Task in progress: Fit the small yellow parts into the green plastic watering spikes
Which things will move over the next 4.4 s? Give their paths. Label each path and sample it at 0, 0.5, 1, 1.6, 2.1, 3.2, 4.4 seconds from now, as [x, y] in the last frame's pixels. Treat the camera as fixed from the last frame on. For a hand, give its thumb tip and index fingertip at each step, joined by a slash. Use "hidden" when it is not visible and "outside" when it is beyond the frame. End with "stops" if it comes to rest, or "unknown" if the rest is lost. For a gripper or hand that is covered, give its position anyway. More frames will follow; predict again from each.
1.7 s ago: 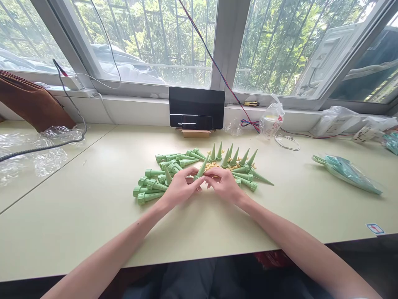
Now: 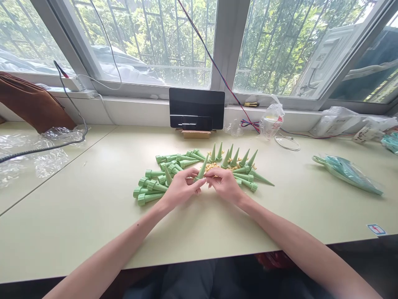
left hand: [208, 180]/[207, 179] [208, 180]/[206, 180] [208, 180]/[207, 178] [208, 180]/[208, 178] [205, 174]/[206, 173] [203, 169]/[205, 179] [210, 181]/[211, 177]
right hand: [205, 178]/[202, 180] [205, 178]/[203, 181] [205, 178]/[205, 177] [205, 175]/[206, 177] [205, 177]/[204, 171] [204, 178]/[207, 180] [207, 175]/[215, 186]

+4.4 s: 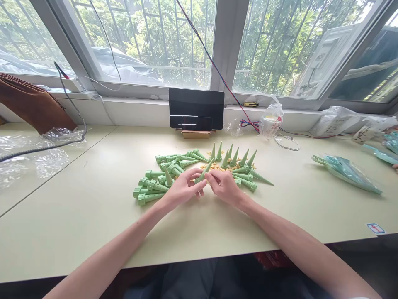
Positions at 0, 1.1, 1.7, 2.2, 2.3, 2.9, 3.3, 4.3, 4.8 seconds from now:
left hand: [209, 181]/[211, 177] [209, 187]/[211, 178] [207, 187]/[209, 178] [206, 187]/[209, 178] stops
right hand: [206, 175]/[215, 186] [204, 179]/[213, 189] [203, 179]/[210, 187] stops

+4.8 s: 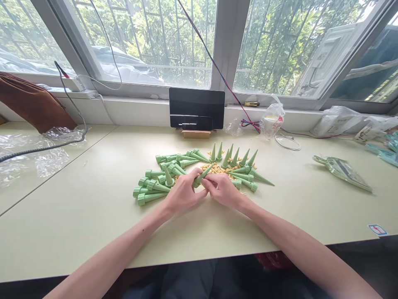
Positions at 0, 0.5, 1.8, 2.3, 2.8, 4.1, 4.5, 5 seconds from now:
right hand: [204, 181]/[210, 191] [204, 182]/[212, 192] [202, 182]/[206, 191] [200, 183]/[203, 193] [202, 185]/[204, 196] [200, 186]/[207, 197] stops

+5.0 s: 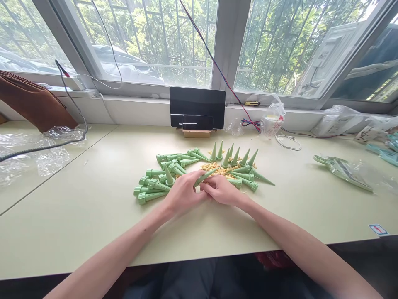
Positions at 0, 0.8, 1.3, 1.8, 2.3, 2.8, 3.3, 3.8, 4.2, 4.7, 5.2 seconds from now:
left hand: [205, 191]/[208, 181] [206, 192]/[206, 186] [205, 192]/[205, 188] [204, 192]/[205, 188] [205, 191]/[205, 187] [205, 192]/[206, 187] [204, 192]/[202, 188] [205, 192]/[205, 189] stops

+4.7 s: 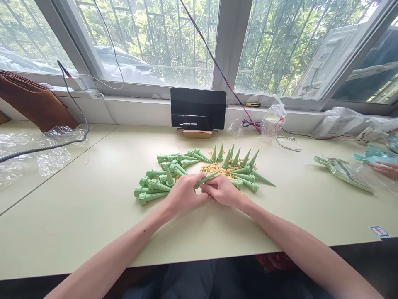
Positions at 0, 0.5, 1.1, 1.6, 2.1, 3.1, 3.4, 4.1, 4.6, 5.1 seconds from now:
left hand: [205, 192]/[206, 189] [205, 193]/[208, 188] [202, 193]/[207, 185] [202, 194]/[209, 184] [202, 193]/[206, 185] [203, 193]/[209, 184] [204, 192]/[207, 184] [203, 190]/[209, 174] [203, 190]/[211, 176] [205, 189]/[209, 177]

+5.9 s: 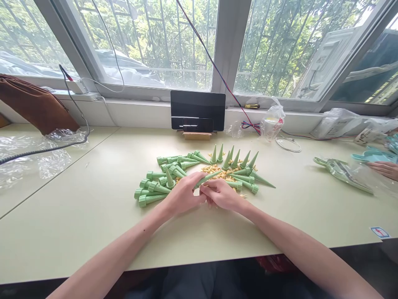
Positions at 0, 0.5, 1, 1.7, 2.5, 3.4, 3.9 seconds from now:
left hand: [202, 193]/[209, 182] [202, 192]/[210, 178] [205, 191]/[210, 181] [201, 193]/[207, 184] [204, 189]/[208, 180] [208, 183]/[207, 182] [207, 179]/[208, 182]
right hand: [200, 187]/[205, 201] [201, 186]/[204, 200] [202, 185]/[204, 203] [200, 186]/[206, 202] [201, 184]/[209, 198] [205, 176]/[207, 189] [205, 177]/[206, 191]

